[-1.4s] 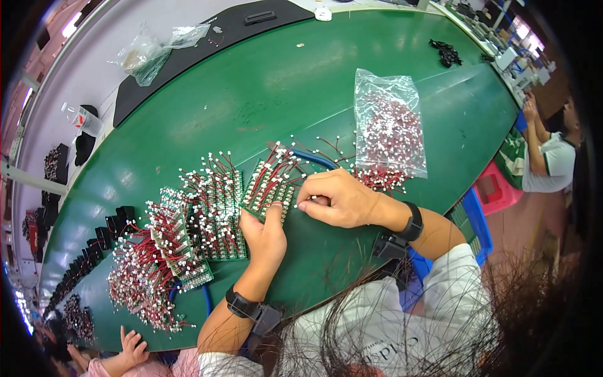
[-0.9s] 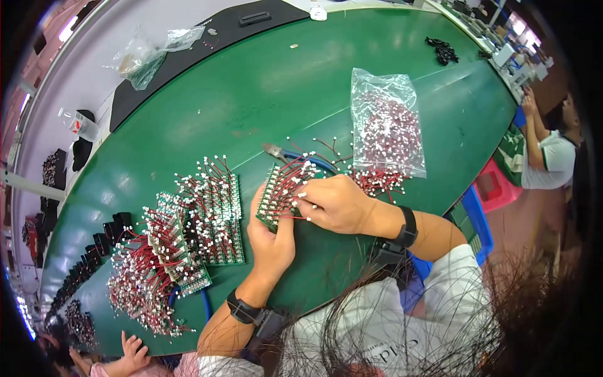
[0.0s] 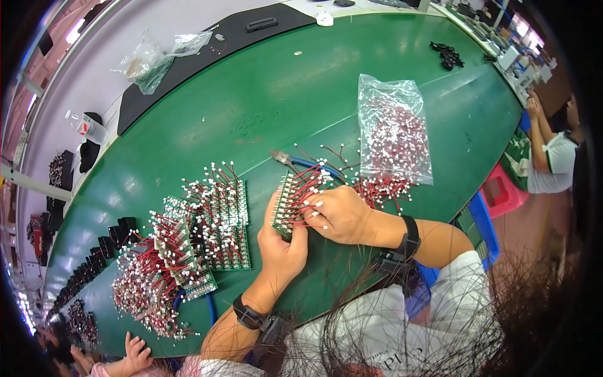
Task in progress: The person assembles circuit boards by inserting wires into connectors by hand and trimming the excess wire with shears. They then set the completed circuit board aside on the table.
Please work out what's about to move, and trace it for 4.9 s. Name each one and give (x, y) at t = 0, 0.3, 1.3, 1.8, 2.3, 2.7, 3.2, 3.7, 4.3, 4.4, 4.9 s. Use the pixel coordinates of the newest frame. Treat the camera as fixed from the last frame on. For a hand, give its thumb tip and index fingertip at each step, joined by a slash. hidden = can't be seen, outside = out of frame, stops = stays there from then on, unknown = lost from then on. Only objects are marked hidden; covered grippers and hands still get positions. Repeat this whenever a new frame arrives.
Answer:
green circuit board with red wires: (290, 201) (292, 201) (294, 201) (294, 202) (269, 198) (275, 195) (286, 195) (288, 197) (291, 200) stops
red wire with white connectors: (313, 225) (314, 226) (318, 227) (320, 229) (307, 195) (290, 211) (305, 217) (308, 218) (314, 223) stops
left hand: (299, 219)/(282, 188) (299, 220)/(283, 188) (302, 219)/(290, 192) (302, 219)/(294, 194) (277, 206)/(274, 195) (286, 208)/(281, 198) (294, 210)/(291, 197) (296, 214)/(281, 188) (301, 214)/(284, 185) (303, 215)/(285, 185) (310, 220)/(288, 185)
right hand: (307, 215)/(311, 212) (307, 218)/(308, 209) (308, 217)/(305, 200) (311, 215)/(309, 209) (317, 198)/(312, 191) (310, 219)/(292, 210) (307, 214)/(304, 206) (307, 213)/(305, 206) (308, 216)/(306, 206) (309, 218)/(306, 206) (308, 222)/(313, 210)

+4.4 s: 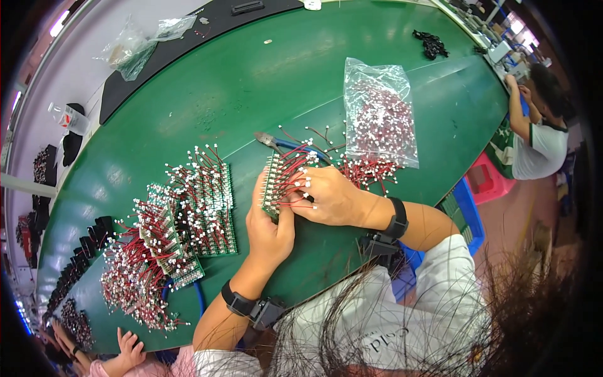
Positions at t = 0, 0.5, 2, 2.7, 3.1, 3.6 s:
green circuit board with red wires: (277, 183) (277, 183) (275, 181) (275, 181) (277, 182) (256, 177)
red wire with white connectors: (301, 205) (301, 206) (299, 207) (300, 207) (302, 209) (285, 179)
left hand: (286, 198)/(267, 168) (293, 203)/(270, 168) (290, 201)/(270, 169) (288, 203)/(275, 174) (289, 203)/(285, 186) (270, 193)/(262, 182)
right hand: (292, 201)/(289, 189) (292, 205)/(296, 193) (291, 202)/(295, 192) (292, 200)/(287, 189) (291, 197)/(287, 192) (303, 178)/(294, 173)

